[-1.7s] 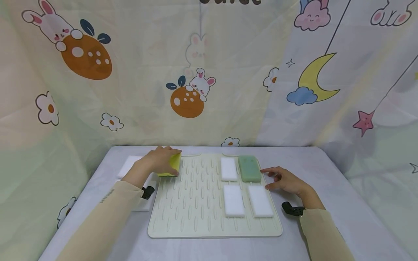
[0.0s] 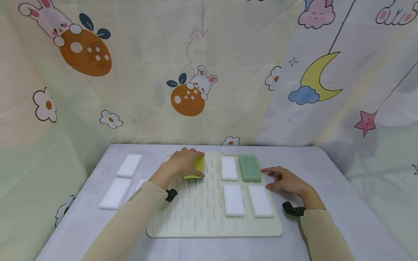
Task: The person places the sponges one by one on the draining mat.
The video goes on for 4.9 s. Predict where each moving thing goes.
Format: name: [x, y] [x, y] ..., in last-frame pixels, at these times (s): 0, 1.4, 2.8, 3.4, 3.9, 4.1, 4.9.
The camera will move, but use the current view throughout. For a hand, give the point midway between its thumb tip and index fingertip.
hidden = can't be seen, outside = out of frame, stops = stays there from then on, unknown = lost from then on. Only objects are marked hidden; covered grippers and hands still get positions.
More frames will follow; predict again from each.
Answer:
yellow sponge: [195, 167] [205, 168] stops
white sponge: [141, 188] [141, 188] [141, 188] [141, 188] [141, 188] [141, 188] [150, 191]
left hand: [205, 166] [215, 169] [209, 167] [181, 172] [160, 185] [158, 188] [153, 193]

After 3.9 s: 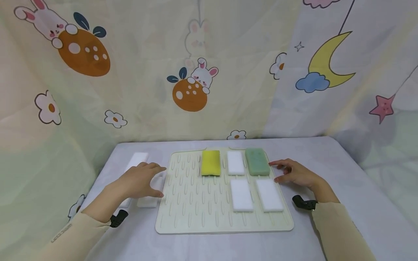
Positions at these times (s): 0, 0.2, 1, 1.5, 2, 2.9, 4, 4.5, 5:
white sponge: [151, 193] [151, 193] [149, 191] [149, 191] [151, 189] [177, 186] [200, 188] [205, 190] [208, 192]
left hand: [165, 183] [163, 186] [159, 192] [160, 193] [160, 191] [187, 186] [210, 189] [215, 191] [218, 192]

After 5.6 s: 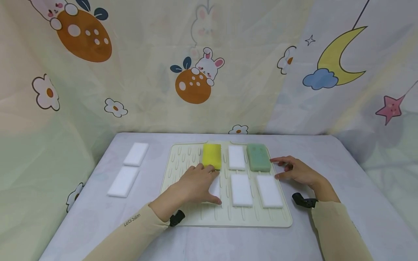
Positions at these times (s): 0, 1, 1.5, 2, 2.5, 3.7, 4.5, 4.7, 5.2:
left hand: [221, 189] [222, 190] [222, 190] [221, 188] [209, 179] [138, 179] [133, 185] stops

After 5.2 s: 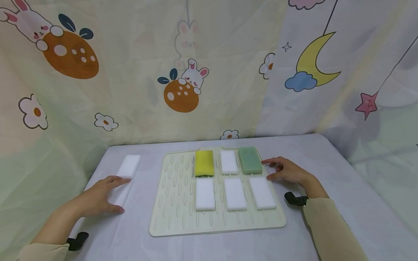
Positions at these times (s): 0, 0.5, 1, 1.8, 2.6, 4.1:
white sponge: [117, 194] [117, 194] [117, 193] [133, 190] [154, 188] [175, 192]

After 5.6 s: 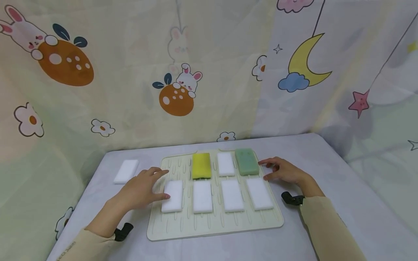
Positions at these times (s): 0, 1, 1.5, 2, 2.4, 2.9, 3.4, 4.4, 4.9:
left hand: [169, 185] [134, 177] [131, 174] stops

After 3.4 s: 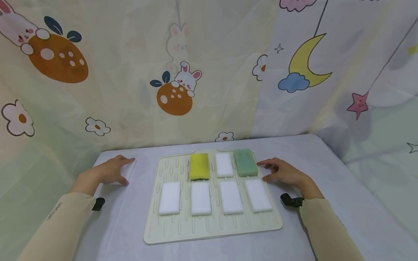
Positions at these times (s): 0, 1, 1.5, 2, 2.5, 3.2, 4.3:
white sponge: [123, 170] [123, 171] [123, 170] [127, 169] [140, 167] [156, 166] [169, 168]
left hand: [131, 173] [131, 172] [130, 172] [136, 169] [149, 166] [166, 165] [179, 168]

